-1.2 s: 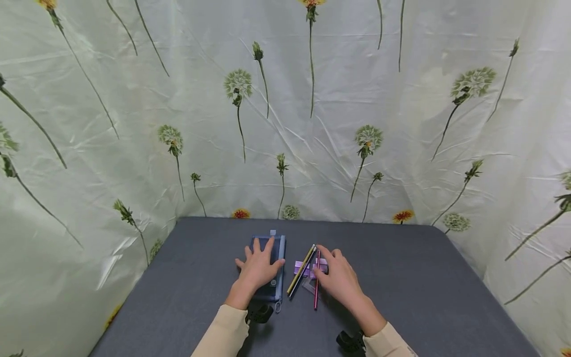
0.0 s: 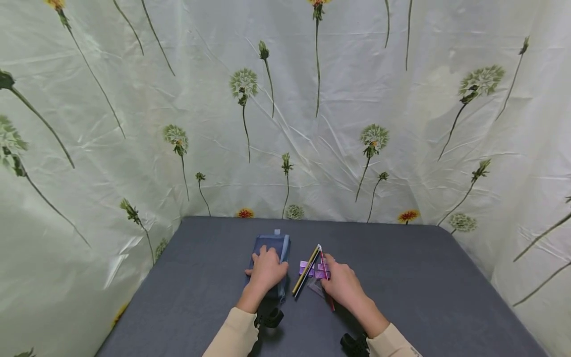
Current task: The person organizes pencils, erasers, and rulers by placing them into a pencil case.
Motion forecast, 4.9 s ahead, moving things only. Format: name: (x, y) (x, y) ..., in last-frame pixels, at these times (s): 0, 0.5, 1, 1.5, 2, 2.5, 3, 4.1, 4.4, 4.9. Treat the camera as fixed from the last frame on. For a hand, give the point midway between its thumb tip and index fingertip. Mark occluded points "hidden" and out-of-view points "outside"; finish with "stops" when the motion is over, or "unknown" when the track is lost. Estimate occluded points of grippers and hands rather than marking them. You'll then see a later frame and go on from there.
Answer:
red pencil: (327, 279) (329, 279) (333, 278) (331, 274) (324, 268) (318, 268) (307, 266) (288, 252) (285, 253) (280, 255)
left hand: (278, 267) (272, 262) (271, 258) (273, 256) stops
right hand: (322, 270) (322, 272) (328, 271) (325, 269) (319, 262) (313, 262) (303, 258) (283, 244) (279, 246) (277, 247)

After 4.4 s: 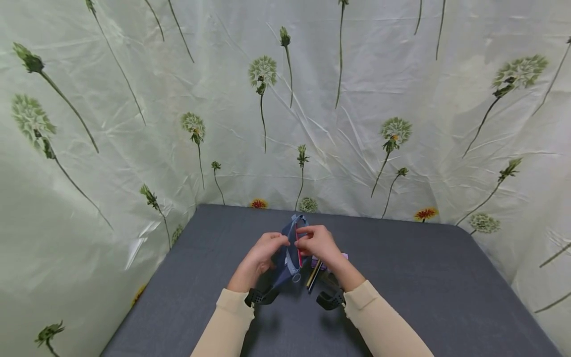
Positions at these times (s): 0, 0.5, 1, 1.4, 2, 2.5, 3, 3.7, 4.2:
right hand: (293, 239) (290, 240) (287, 242) (287, 239) (301, 236) (314, 238) (320, 246) (319, 255) (316, 256)

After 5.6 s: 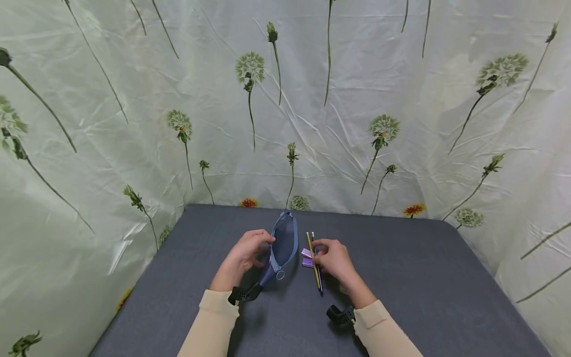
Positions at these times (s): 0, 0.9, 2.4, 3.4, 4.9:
dark blue pencil: (318, 264) (318, 263) (298, 243) (290, 243) (284, 245)
right hand: (311, 254) (312, 249) (291, 234) (284, 234) (279, 234)

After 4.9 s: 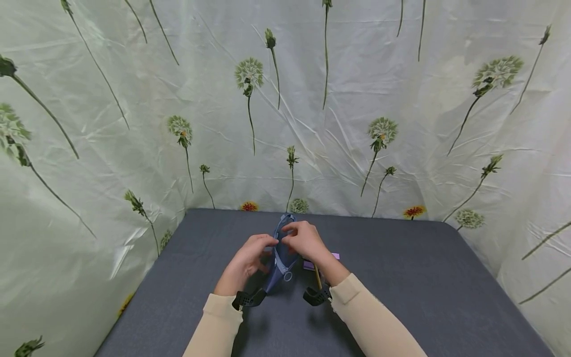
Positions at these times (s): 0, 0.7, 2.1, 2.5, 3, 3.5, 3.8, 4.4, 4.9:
right hand: (280, 237) (290, 234) (325, 261) (327, 273) (327, 284) (328, 283) (330, 282) (335, 281) (335, 276)

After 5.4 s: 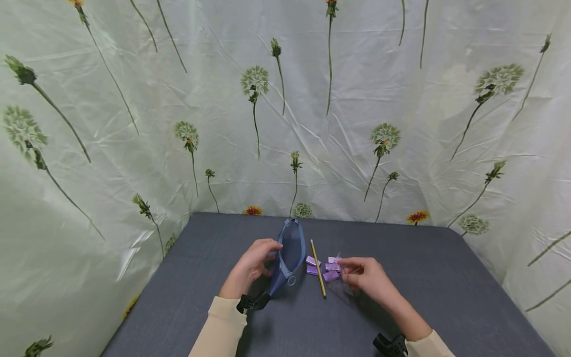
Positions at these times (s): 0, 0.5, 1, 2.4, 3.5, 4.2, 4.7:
clear triangle ruler: (340, 273) (331, 261) (323, 252) (298, 246) hidden hidden hidden
right hand: (339, 273) (333, 261) (325, 252) (297, 242) (304, 240) (313, 249) (313, 260)

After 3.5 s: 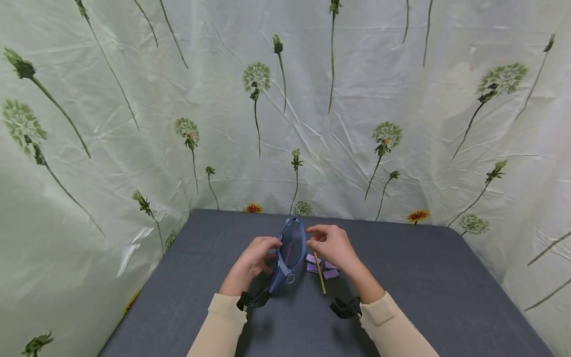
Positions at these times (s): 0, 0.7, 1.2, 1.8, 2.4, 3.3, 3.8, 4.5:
yellow pencil: (319, 266) (319, 266) (319, 266) (318, 267) (318, 267) (321, 265) (320, 257) (318, 249)
right hand: (304, 238) (313, 248) (313, 258) (313, 267) (312, 271) (313, 268) (313, 257) (314, 248)

